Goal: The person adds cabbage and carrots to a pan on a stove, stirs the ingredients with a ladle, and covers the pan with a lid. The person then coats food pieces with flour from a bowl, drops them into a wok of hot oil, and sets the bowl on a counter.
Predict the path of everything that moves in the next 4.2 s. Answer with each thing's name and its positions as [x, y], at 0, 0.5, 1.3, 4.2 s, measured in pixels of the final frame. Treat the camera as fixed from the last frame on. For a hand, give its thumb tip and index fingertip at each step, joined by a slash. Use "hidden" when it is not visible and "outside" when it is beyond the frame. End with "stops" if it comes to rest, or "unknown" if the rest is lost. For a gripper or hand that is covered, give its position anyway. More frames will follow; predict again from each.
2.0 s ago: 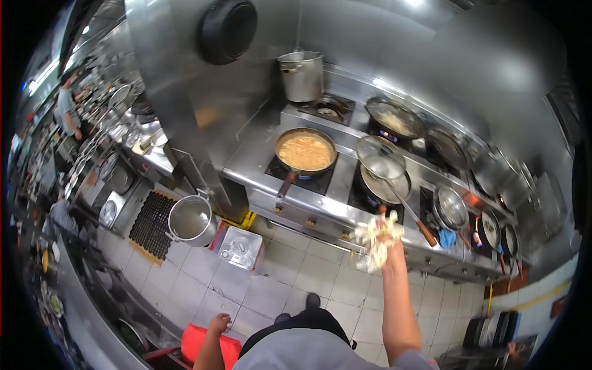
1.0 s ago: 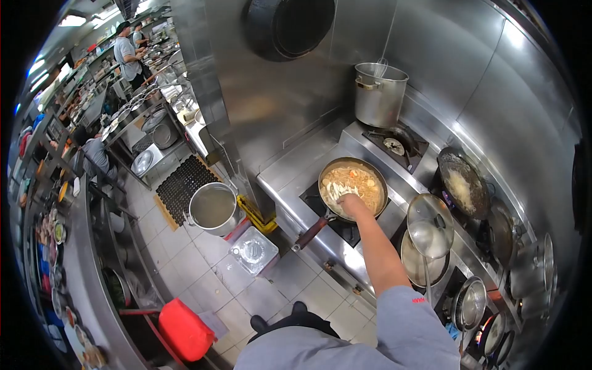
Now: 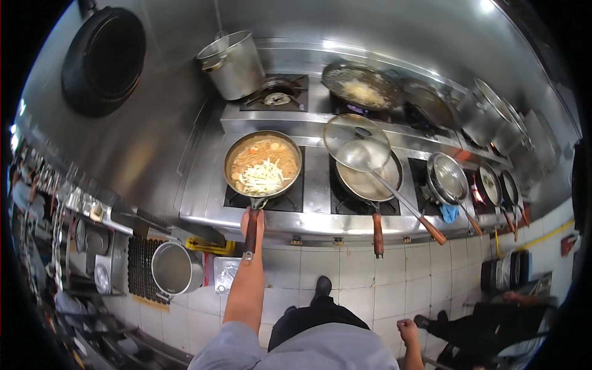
left hand: [261, 209]/[254, 207] [264, 258]/[263, 258] [289, 316]/[292, 312] [336, 352]/[329, 347]
right hand: [397, 322]/[397, 321] [359, 362]/[360, 361] outside unknown

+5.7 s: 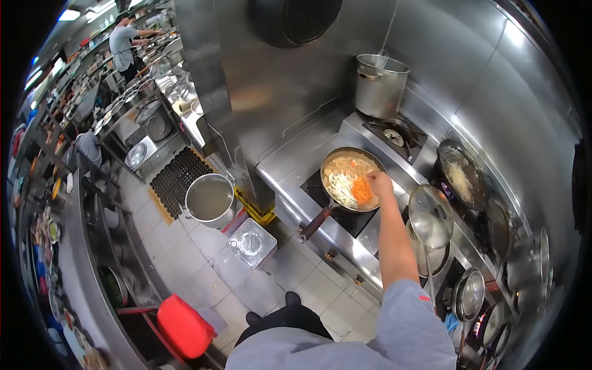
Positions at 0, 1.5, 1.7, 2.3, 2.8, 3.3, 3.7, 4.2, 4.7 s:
metal ladle with wooden handle: hidden hidden hidden [419, 324] [430, 276] [447, 287] [469, 293] [447, 279] [355, 215]
right hand: [368, 178]/[368, 174] [230, 362]/[224, 359] [221, 350]/[216, 346] [330, 300]/[336, 290] [434, 297]/[445, 286] [461, 315]/[459, 304] [487, 314]/[486, 315] [461, 333]/[459, 331] [351, 250]/[357, 248]

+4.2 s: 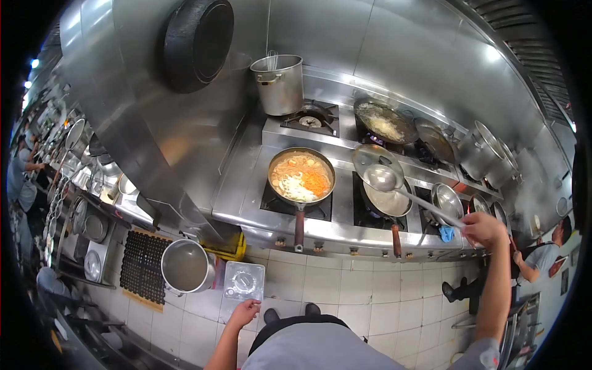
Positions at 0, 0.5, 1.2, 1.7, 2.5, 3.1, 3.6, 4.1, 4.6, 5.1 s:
metal ladle with wooden handle: [426, 204] [326, 204] [324, 198] [348, 207] [327, 199] [348, 202] [355, 205] [325, 200] [347, 205] [348, 203]
left hand: [259, 305]/[260, 302] [212, 331]/[213, 330] [233, 339]/[233, 338] [234, 341]/[235, 340] [239, 334]/[239, 333] [237, 338]/[238, 337] [236, 331]/[236, 330] [236, 331]/[236, 331] [237, 340]/[237, 340] [236, 321]/[236, 321]
right hand: [465, 231]/[462, 231] [341, 232]/[344, 227] [338, 216]/[334, 203] [367, 235]/[365, 212] [338, 220]/[339, 203] [363, 224]/[362, 211] [369, 236]/[371, 218] [336, 224]/[338, 207] [355, 229]/[358, 213] [356, 232]/[360, 213]

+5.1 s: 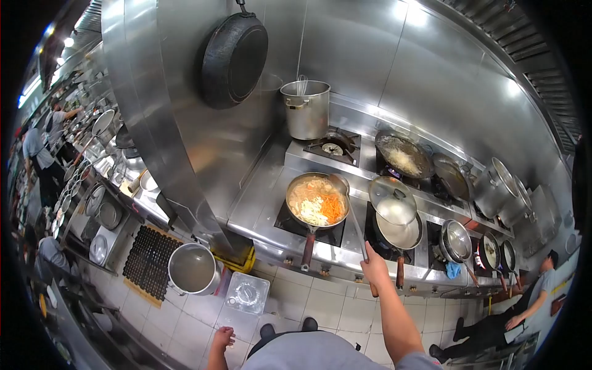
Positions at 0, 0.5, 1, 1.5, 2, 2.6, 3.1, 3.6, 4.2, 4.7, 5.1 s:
metal ladle with wooden handle: [358, 231] [346, 226] [338, 221] [359, 235] [349, 245] [356, 243] [359, 241] [365, 242] [353, 244] [356, 231] [358, 237]
left hand: [232, 328]/[232, 328] [229, 343]/[229, 344] [227, 343]/[227, 343] [226, 343]/[227, 343] [228, 333]/[227, 333] [226, 339]/[227, 338] [228, 343]/[229, 343] [229, 336]/[229, 336] stops
right hand: [362, 260]/[368, 241] [350, 252]/[355, 234] [353, 251]/[352, 232] [382, 268]/[382, 250] [374, 270]/[371, 255] [377, 264]/[374, 249] [380, 260]/[373, 254] [380, 266]/[381, 252] [374, 260]/[367, 255] [368, 256]/[369, 242] [365, 260]/[368, 249]

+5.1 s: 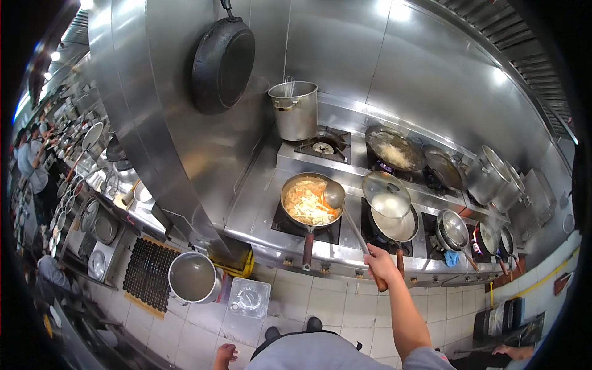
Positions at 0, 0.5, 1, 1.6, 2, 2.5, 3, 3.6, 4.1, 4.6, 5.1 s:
metal ladle with wooden handle: [356, 233] [352, 233] [340, 231] [338, 222] [335, 229] [333, 222] [260, 213] stops
glass lid with black knob: [387, 194] [387, 194] [387, 194] [387, 194] [387, 194] [387, 194] [387, 194] [387, 194] [386, 193] [367, 190] [315, 198]
left hand: [234, 344]/[234, 345] [230, 342]/[230, 343] [217, 344]/[218, 343] [226, 350]/[227, 350] [234, 339]/[234, 338] [235, 350]/[235, 350] [226, 356]/[227, 355] [230, 355]/[233, 356] [255, 354]/[255, 354] outside outside
right hand: [364, 255]/[367, 244] [357, 260]/[362, 242] [347, 260]/[351, 244] [344, 252]/[349, 234] [358, 255]/[354, 237] [333, 257]/[335, 249] [251, 239]/[264, 223] [296, 177]/[299, 167] [387, 191]/[390, 181] [369, 186]/[368, 175] [316, 195]/[313, 184]

